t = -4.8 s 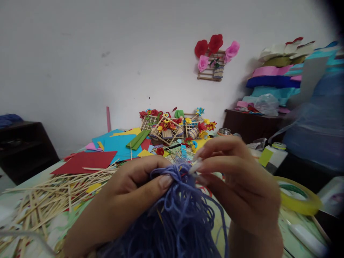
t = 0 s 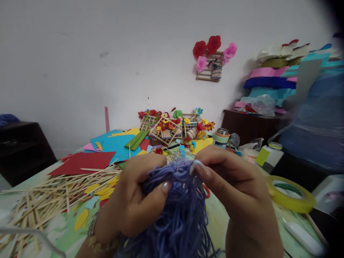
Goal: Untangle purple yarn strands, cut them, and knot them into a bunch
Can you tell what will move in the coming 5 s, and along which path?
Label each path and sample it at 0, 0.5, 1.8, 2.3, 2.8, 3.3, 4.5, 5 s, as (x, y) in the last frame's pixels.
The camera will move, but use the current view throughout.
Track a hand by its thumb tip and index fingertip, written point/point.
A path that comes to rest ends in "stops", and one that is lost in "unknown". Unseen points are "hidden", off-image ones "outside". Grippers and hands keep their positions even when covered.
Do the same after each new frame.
tangled purple yarn bundle: (173, 214) (175, 211) (176, 212) (169, 213) (169, 213) (167, 212) (163, 210) (163, 213)
right hand: (196, 170)/(195, 172) (203, 157)/(197, 167) (215, 166)/(214, 159) (192, 184)/(184, 171) (189, 181)/(188, 169) (194, 180)/(182, 166) (187, 172)/(187, 176) (194, 151)/(197, 141)

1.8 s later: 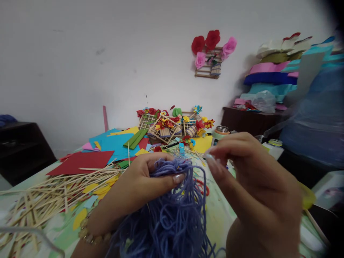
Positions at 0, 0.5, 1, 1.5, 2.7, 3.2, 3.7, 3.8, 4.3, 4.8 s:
tangled purple yarn bundle: (169, 213) (163, 214) (164, 213) (161, 213) (157, 210) (157, 213) (160, 214) (160, 215) (154, 216) (149, 219)
left hand: (187, 176)/(180, 177) (180, 178)/(179, 174) (176, 175)/(179, 173) (179, 172)/(178, 173) (171, 170)/(175, 168) (173, 174)/(176, 179) (183, 180)/(187, 161) (185, 180)/(189, 167) (179, 181)/(173, 189) (169, 188)/(173, 192)
right hand: (211, 165)/(209, 157) (188, 184)/(179, 170) (185, 179)/(184, 167) (191, 178)/(177, 165) (183, 171)/(182, 175) (189, 148)/(193, 138) (183, 151)/(189, 134) (184, 149)/(190, 133) (196, 165)/(196, 133) (205, 153)/(199, 136)

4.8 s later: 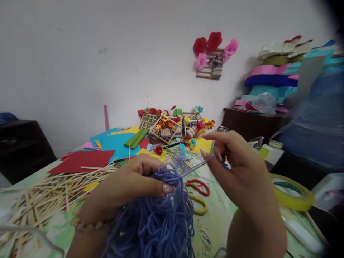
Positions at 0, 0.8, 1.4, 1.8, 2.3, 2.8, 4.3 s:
tangled purple yarn bundle: (155, 216) (142, 214) (144, 212) (148, 202) (147, 198) (150, 196) (166, 212)
left hand: (173, 187)/(177, 191) (158, 181)/(159, 179) (158, 177)/(159, 175) (159, 165)/(161, 165) (160, 163)/(160, 163) (160, 164)/(161, 165) (184, 169)/(175, 180)
right hand: (208, 153)/(203, 136) (206, 146)/(199, 160) (209, 140)/(221, 157) (222, 124)/(217, 134) (177, 162)/(179, 159) (194, 140)/(196, 147) (188, 144)/(192, 154)

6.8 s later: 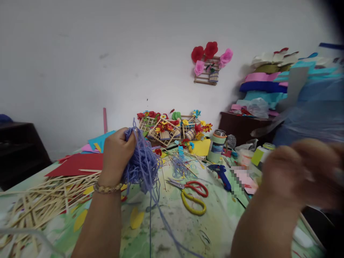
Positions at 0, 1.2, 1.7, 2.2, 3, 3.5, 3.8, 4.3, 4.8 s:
tangled purple yarn bundle: (141, 162) (161, 173) (163, 177) (141, 165) (154, 181) (141, 173) (158, 181) (148, 175) (159, 181)
left hand: (136, 131)/(133, 142) (163, 141)/(158, 149) (164, 143)/(159, 150) (141, 135)/(137, 144) (159, 143)/(151, 153) (149, 140)/(143, 149) (161, 144)/(152, 154) (149, 140)/(142, 150) (162, 144)/(153, 154)

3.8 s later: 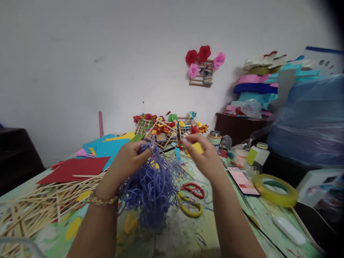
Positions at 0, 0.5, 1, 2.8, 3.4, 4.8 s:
tangled purple yarn bundle: (150, 185) (142, 179) (152, 184) (144, 178) (154, 189) (143, 187)
left hand: (154, 147)/(145, 158) (142, 143)/(135, 154) (155, 147)/(146, 157) (148, 143)/(143, 153) (160, 149)/(153, 159) (146, 145)/(140, 156)
right hand: (187, 141)/(187, 141) (194, 137)/(194, 144) (174, 146)/(172, 149) (230, 130)/(224, 137) (178, 145)/(177, 153) unknown

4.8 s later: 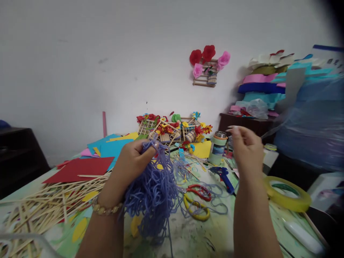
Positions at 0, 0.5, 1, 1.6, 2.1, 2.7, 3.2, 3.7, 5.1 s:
tangled purple yarn bundle: (153, 190) (151, 193) (147, 175) (139, 176) (161, 187) (134, 171) (166, 198) (161, 203) (166, 207)
left hand: (155, 146)/(149, 157) (147, 143)/(143, 153) (153, 143)/(148, 154) (138, 139)/(137, 146) (162, 146)/(157, 157) (129, 136)/(129, 146) (173, 153)/(168, 160) (174, 168)/(171, 168) (175, 148)/(170, 160)

